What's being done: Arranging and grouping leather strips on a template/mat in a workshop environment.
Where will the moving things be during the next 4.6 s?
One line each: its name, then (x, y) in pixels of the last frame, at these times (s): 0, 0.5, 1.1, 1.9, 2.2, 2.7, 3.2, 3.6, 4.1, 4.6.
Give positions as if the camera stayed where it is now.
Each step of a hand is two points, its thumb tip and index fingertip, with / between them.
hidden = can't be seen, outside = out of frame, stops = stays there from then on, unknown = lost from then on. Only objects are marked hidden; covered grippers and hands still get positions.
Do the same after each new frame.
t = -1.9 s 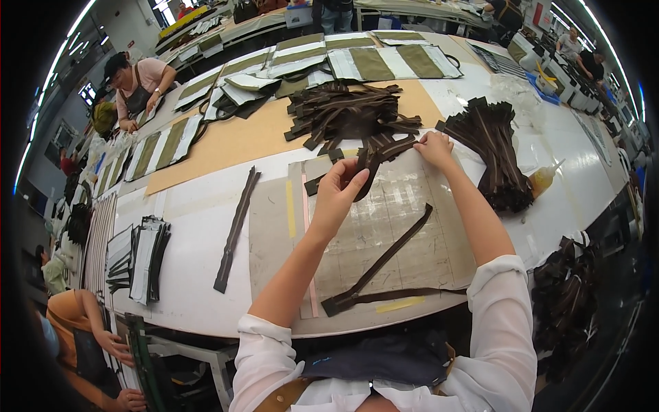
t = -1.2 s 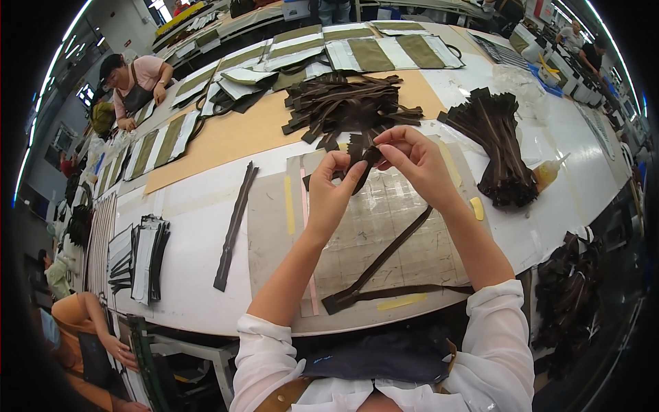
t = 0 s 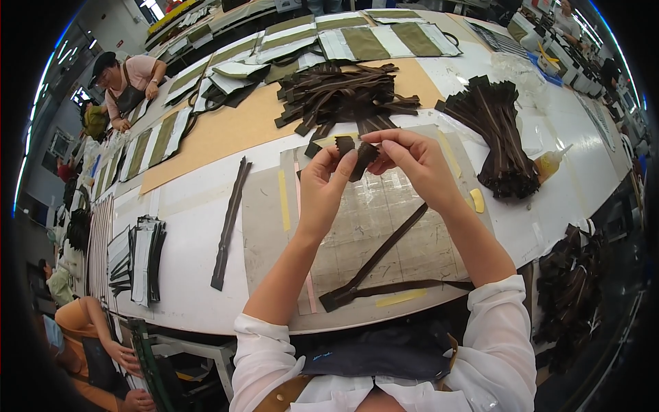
dark brown zipper strips: (357, 158) (328, 154) (275, 135) (370, 276) stops
dark brown zipper strips: hidden hidden hidden (379, 125) (374, 115) (372, 151) (373, 192) (369, 197) (382, 200) (382, 177)
left hand: (353, 154)/(356, 152) (277, 133)/(284, 127) (130, 176)/(134, 165) (400, 207)/(400, 190) (386, 190)/(388, 179) (370, 179)/(373, 157) (371, 185)/(374, 177) (351, 221)/(371, 206) (375, 205)/(373, 198) (373, 173)/(371, 168)
right hand: (384, 144)/(366, 139) (396, 133)/(394, 131) (431, 111)/(427, 111) (417, 164)/(422, 154) (385, 131)/(389, 123) (389, 182)/(388, 173) (397, 180)/(398, 180) (392, 187)/(394, 186) (392, 193)/(396, 188) (398, 188)/(402, 187)

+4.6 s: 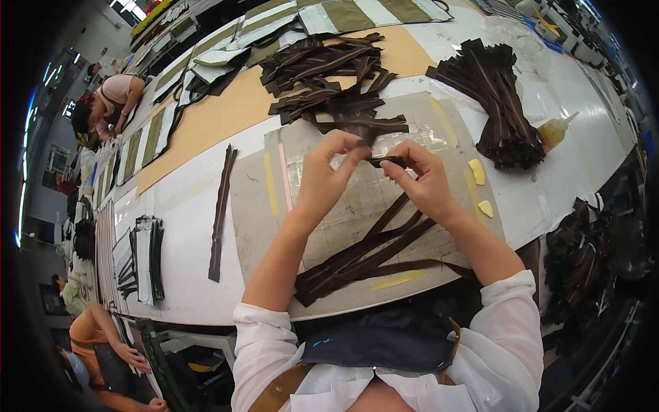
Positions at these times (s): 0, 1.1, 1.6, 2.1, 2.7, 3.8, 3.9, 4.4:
dark brown zipper strips: (369, 152) (250, 212) (345, 234) (380, 225) stops
dark brown zipper strips: hidden hidden hidden (348, 120) (368, 110) (391, 138) (391, 138) (396, 136)
left hand: (358, 148)/(356, 143) (94, 194)/(96, 181) (353, 179)/(351, 153) (363, 138)/(357, 125) (365, 103)/(360, 98) (397, 129)/(394, 129) (395, 127)/(392, 129) (402, 135)/(395, 136)
right hand: (387, 163)/(392, 162) (405, 174)/(409, 176) (433, 195)/(436, 189) (427, 151)/(429, 148) (416, 135)/(417, 125) (418, 137)/(417, 137) (419, 136)/(418, 137) (412, 140)/(420, 142)

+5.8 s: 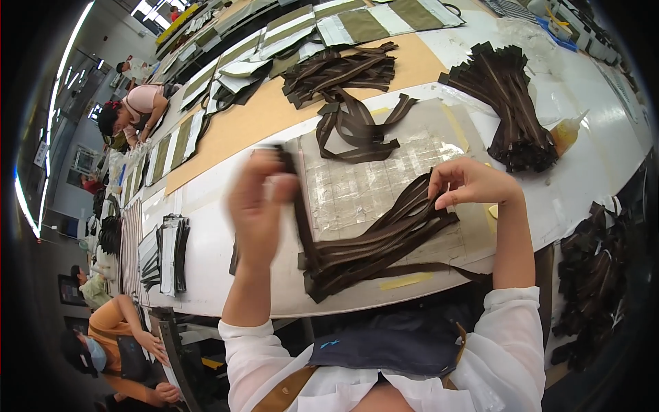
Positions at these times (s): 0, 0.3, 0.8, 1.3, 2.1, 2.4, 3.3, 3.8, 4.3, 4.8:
dark brown zipper strips: (327, 252) (380, 236) stops
dark brown zipper strips: (356, 134) (358, 125) (358, 128) (352, 123) (369, 133) (385, 143) (396, 140) (399, 133) (364, 121) (287, 143)
left hand: (287, 190)/(285, 172) (381, 156)/(378, 144) (366, 141)/(365, 135) (393, 120)/(392, 115) (382, 124)/(381, 121) (389, 135)/(388, 133) (397, 143)/(393, 137) (403, 123)/(398, 122) (324, 86)/(324, 88) (165, 138)/(169, 137)
right hand: (432, 204)/(434, 195) (432, 149)/(432, 151) (418, 159)/(420, 157) (418, 155)/(422, 154) (387, 153)/(391, 150) (405, 135)/(407, 137) (424, 124)/(429, 117) (419, 129)/(417, 124) (420, 132)/(422, 130) (440, 123)/(437, 123)

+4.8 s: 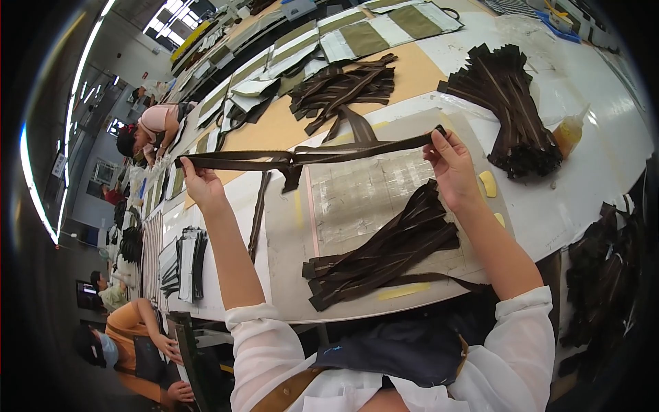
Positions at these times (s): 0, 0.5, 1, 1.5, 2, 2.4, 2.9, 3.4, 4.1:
dark brown zipper strips: (293, 161) (290, 264) (380, 245) (380, 245) (380, 245) (380, 245) (380, 245) hidden hidden
dark brown zipper strips: (358, 124) (358, 124) (361, 131) (360, 129) (356, 121) (374, 152) (305, 179) (274, 245) (364, 235)
left hand: (183, 157)/(186, 156) (207, 174)/(200, 171) (350, 148)/(360, 137) (360, 146)/(365, 140) (367, 141)/(368, 134) (372, 157)/(375, 150) (199, 173)/(202, 167) (154, 211)/(155, 197) (330, 147)/(329, 134)
right hand: (434, 135)/(432, 134) (408, 225)/(402, 220) (418, 161)/(418, 165) (416, 158)/(417, 165) (414, 159)/(414, 160) (402, 165)/(403, 158) (420, 145)/(418, 145) (396, 221)/(396, 216) (408, 187)/(410, 186)

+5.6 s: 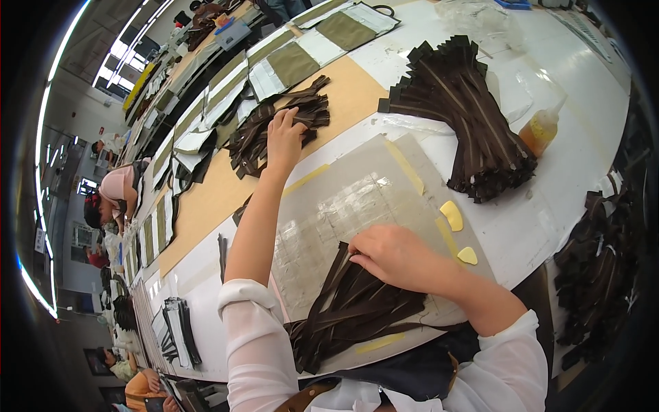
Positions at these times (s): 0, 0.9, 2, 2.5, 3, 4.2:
bunch of dark brown zipper strips: (270, 132) (353, 189) (341, 194) (271, 189) (216, 221) (283, 278)
left hand: (301, 134)/(303, 128) (338, 193)/(343, 183) (328, 184)/(326, 174) (188, 168)/(191, 165) (106, 203)/(107, 200) (246, 214)/(240, 212)
right hand: (357, 260)/(360, 253) (361, 207)/(374, 169) (359, 202)/(359, 197) (364, 201)/(364, 196) (364, 200)/(363, 195) (341, 288)/(350, 283)

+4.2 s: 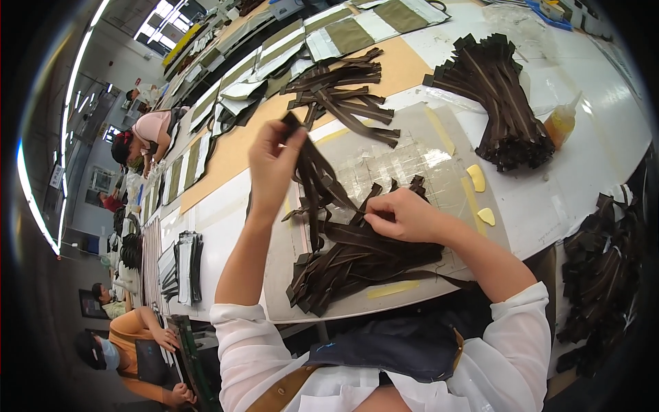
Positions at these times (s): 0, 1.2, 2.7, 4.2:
bunch of dark brown zipper strips: (321, 196) (313, 210) (363, 219) (363, 219)
single dark brown zipper strip: hidden hidden (367, 229) (289, 281)
left hand: (301, 132)/(295, 131) (294, 218)/(281, 169) (320, 279)/(321, 271) (168, 212)/(177, 206)
right hand: (371, 219)/(379, 219) (396, 158)/(394, 171) (389, 168)/(381, 163) (413, 231)/(410, 229)

